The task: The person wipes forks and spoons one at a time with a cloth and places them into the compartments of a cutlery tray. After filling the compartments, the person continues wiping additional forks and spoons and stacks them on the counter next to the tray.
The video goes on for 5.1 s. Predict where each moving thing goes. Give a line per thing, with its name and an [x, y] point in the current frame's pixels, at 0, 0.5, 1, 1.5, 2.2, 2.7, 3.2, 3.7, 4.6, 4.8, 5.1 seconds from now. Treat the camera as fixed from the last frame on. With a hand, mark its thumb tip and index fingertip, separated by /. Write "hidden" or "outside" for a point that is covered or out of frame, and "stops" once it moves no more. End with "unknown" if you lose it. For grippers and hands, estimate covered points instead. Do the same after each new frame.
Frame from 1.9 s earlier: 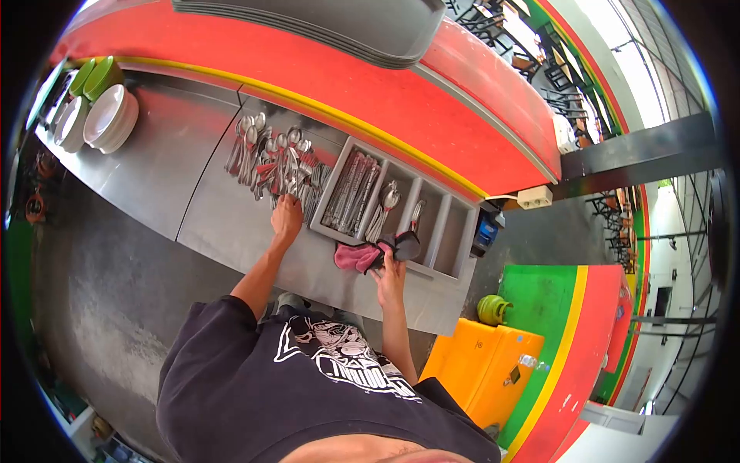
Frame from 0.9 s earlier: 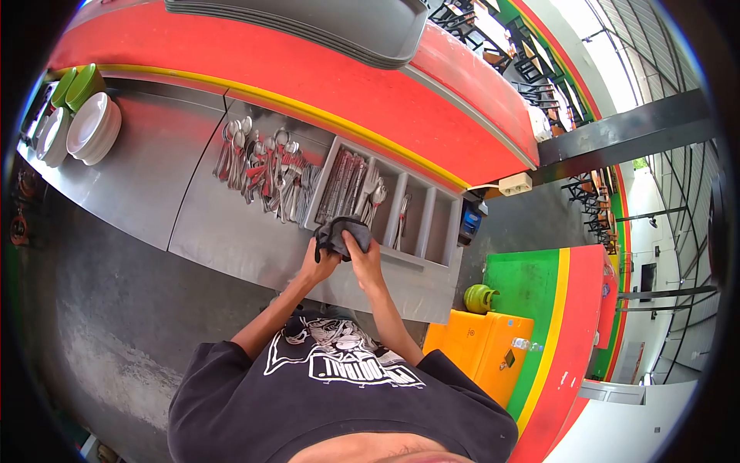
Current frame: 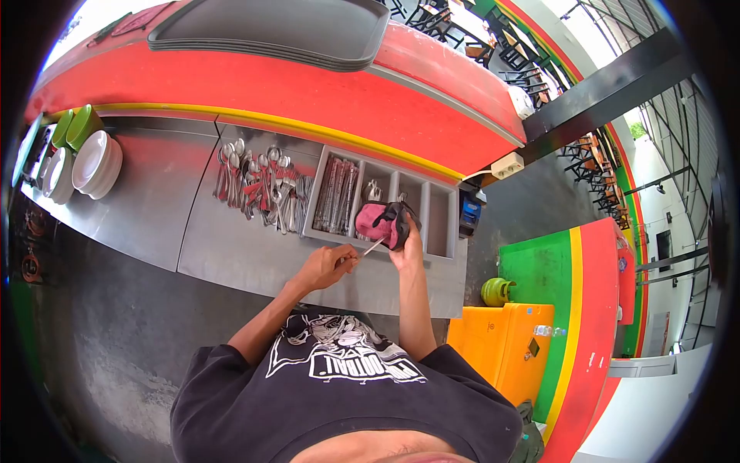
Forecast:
pink and dark grey cloth: [385, 223] [382, 231] [347, 243] [372, 228] [382, 241] [389, 251] [443, 232] [448, 249] [440, 260] [430, 266] [415, 258]
metal fork: [376, 244] [350, 219] [366, 221] [355, 250] [366, 250] [405, 253] [439, 256] [427, 227] [410, 235] [408, 224] [408, 223]
left hand: [352, 260]/[353, 259] [338, 251]/[339, 263] [343, 253]/[341, 275] [345, 265]/[337, 289] [357, 257]/[351, 266] [387, 251]/[380, 274] [429, 259]/[413, 280] [424, 243]/[415, 255] [409, 247]/[410, 257] [410, 239]/[409, 244] [402, 244]/[398, 243]
right hand: [409, 214]/[398, 208] [412, 229]/[395, 220] [358, 230]/[353, 231] [381, 216]/[380, 217] [391, 230]/[391, 230] [401, 242]/[395, 241] [461, 220]/[454, 218] [456, 239]/[449, 238] [449, 249]/[441, 248] [440, 253]/[431, 253] [427, 246]/[418, 244]

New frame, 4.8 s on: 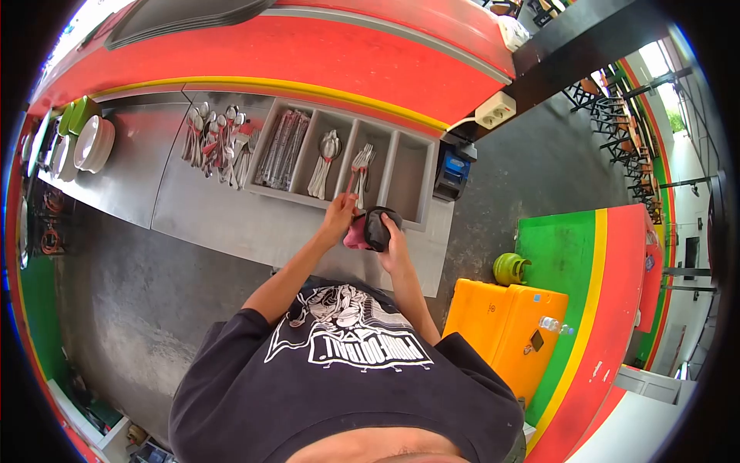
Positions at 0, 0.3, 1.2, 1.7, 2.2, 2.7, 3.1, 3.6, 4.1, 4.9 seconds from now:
pink and dark grey cloth: [373, 229] [353, 219] [249, 193] [247, 194] [264, 234] [291, 212] [347, 224] [414, 214] [371, 235] [394, 233]
metal fork: hidden hidden hidden hidden [230, 159] [308, 177] [358, 206] [390, 241] [384, 200] [373, 247]
left hand: [353, 196]/[356, 202] [342, 201]/[343, 200] [250, 176]/[243, 163] [246, 170]/[243, 170] [236, 169]/[234, 176] [283, 210]/[285, 198] [334, 256]/[332, 251] [371, 261]/[368, 264] [364, 238]/[359, 248] [361, 249]/[349, 269]
right hand: [386, 215]/[376, 213] [367, 205]/[359, 202] [261, 179]/[255, 180] [267, 180]/[258, 179] [287, 229]/[276, 225] [288, 205]/[291, 201] [354, 213]/[355, 211] [429, 203]/[428, 203] [386, 226]/[383, 219] [405, 220]/[400, 217]

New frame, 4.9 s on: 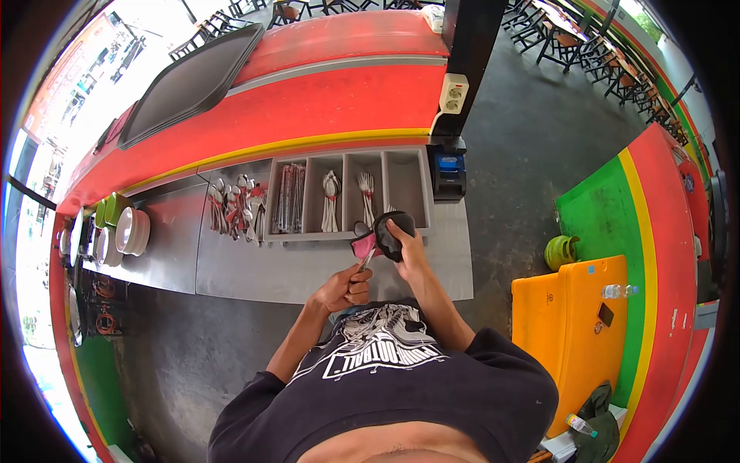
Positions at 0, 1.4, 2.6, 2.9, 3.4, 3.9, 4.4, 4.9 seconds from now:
pink and dark grey cloth: [385, 236] [400, 228] [394, 249] [418, 241] [344, 269] [320, 274] [309, 265] [346, 249]
metal fork: [370, 255] [387, 245] [377, 265] [386, 266] [351, 240] [336, 250] [292, 271] [305, 255]
left hand: [360, 259]/[352, 280] [379, 260]/[377, 274] [372, 277]/[370, 289] [367, 286]/[366, 299] [332, 266]/[335, 281] [304, 280]/[308, 277] [276, 282]/[277, 285] [282, 272]/[284, 281]
right hand: [390, 220]/[387, 220] [403, 215]/[405, 213] [398, 232]/[400, 233] [429, 224]/[432, 225] [345, 254]/[342, 252] [323, 259]/[326, 260] [323, 248]/[322, 250] [360, 237]/[360, 232]

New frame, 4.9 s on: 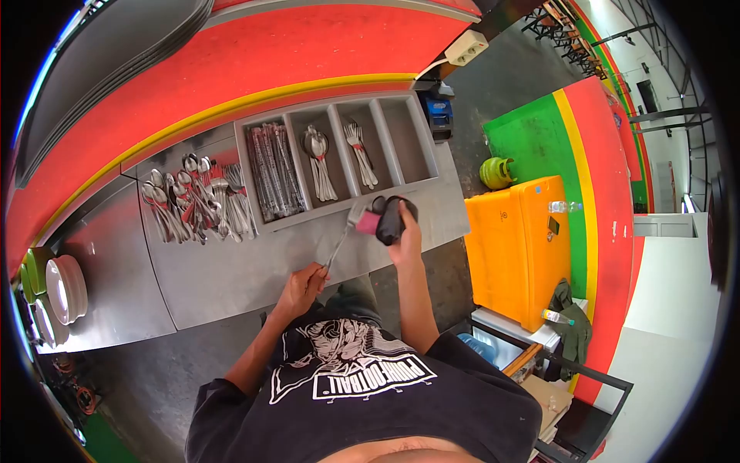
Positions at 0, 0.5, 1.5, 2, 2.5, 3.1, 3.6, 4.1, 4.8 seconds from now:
pink and dark grey cloth: [386, 219] [375, 222] [381, 177] [386, 204] [277, 234] [289, 247] [282, 226] [310, 204] [393, 151]
metal fork: [342, 240] [371, 186] [364, 151] hidden hidden hidden hidden hidden hidden
metal fork: hidden hidden hidden hidden [234, 213] [223, 215] [276, 180] [298, 239] [312, 222]
left hand: [323, 270]/[324, 278] [360, 227]/[367, 234] [371, 183]/[374, 201] [307, 207]/[312, 212] [253, 232]/[247, 239] [241, 243]/[246, 249] [280, 253]/[284, 250] [298, 268]/[291, 269] [297, 272]/[297, 271]
right hand: [404, 203]/[397, 197] [370, 201]/[367, 205] [384, 156]/[386, 158] [409, 183]/[403, 182] [291, 210]/[280, 210] [324, 225]/[303, 221] [277, 244]/[283, 217] [305, 208]/[305, 192] [381, 156]/[395, 139]

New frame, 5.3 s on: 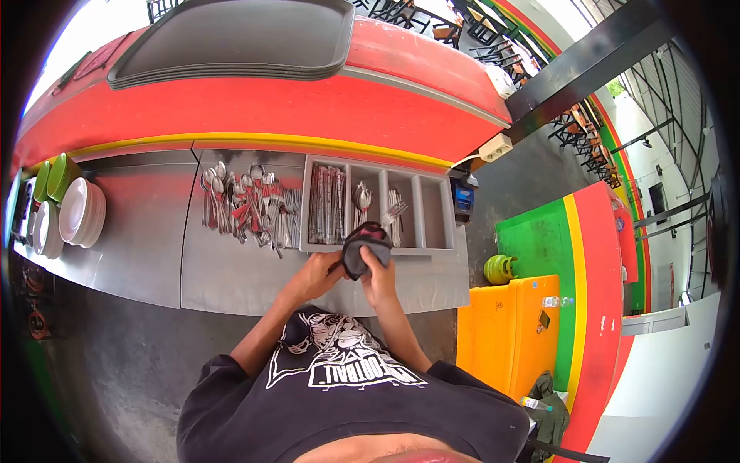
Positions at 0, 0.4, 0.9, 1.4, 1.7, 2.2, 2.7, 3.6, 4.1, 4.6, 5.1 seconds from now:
pink and dark grey cloth: [365, 249] [382, 231] [378, 224] [380, 223] [394, 213] [354, 252] [390, 236] [393, 259] [457, 245] [451, 217] [427, 233]
metal fork: [385, 223] [360, 257] [355, 252] [351, 253] [355, 234] [373, 220] [375, 237] [412, 234] [424, 253] [415, 217] [411, 208]
left hand: [344, 267]/[346, 261] [352, 270]/[353, 269] [343, 271]/[344, 272] [341, 269]/[334, 265] [339, 265]/[335, 266] [342, 273]/[346, 266] [348, 273]/[346, 270] [379, 277]/[375, 280] [401, 267]/[395, 266] [411, 247]/[411, 256] [404, 246]/[402, 224]
right hand: [365, 250]/[362, 242] [382, 226]/[383, 216] [378, 218]/[380, 211] [377, 218]/[385, 212] [386, 216]/[401, 208] [352, 251]/[355, 240] [392, 233]/[395, 221] [392, 259]/[395, 251] [462, 241]/[459, 235] [452, 212]/[450, 210] [427, 234]/[422, 229]

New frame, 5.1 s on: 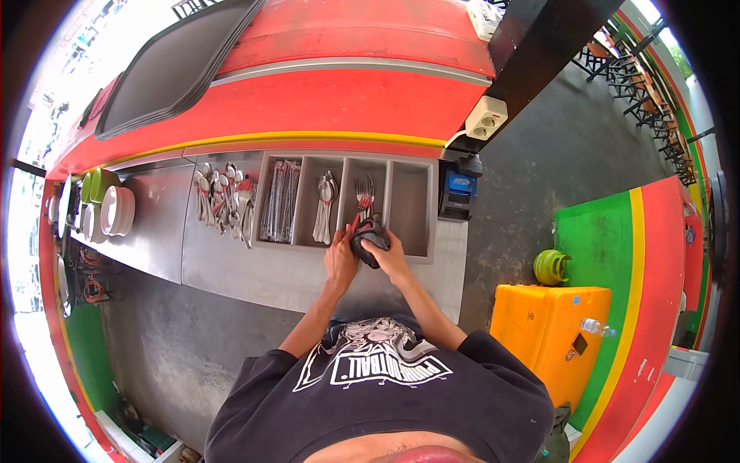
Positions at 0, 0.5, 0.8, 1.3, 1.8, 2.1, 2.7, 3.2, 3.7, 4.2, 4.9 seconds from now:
pink and dark grey cloth: [370, 240] [375, 238] [371, 239] [305, 227] [245, 234] [244, 229] [260, 234] [304, 233] [325, 280] [380, 269] [445, 254]
metal spoon: hidden hidden hidden hidden [240, 232] [234, 225] [257, 256] [287, 256] [321, 304] [369, 299] [400, 255]
left hand: [350, 250]/[348, 225] [354, 251]/[356, 234] [334, 246]/[334, 236] [245, 253]/[243, 250] [244, 246]/[243, 250] [235, 239]/[239, 242] [257, 261]/[259, 269] [284, 275]/[287, 283] [322, 311]/[323, 319] [373, 315]/[369, 324] [403, 263]/[403, 276]
right hand: [363, 242]/[369, 233] [369, 239]/[375, 229] [366, 238]/[373, 230] [298, 228]/[308, 219] [241, 241]/[248, 231] [240, 236]/[247, 225] [253, 229]/[259, 225] [295, 230]/[306, 221] [321, 278]/[323, 269] [371, 269]/[379, 257] [446, 247]/[449, 240]

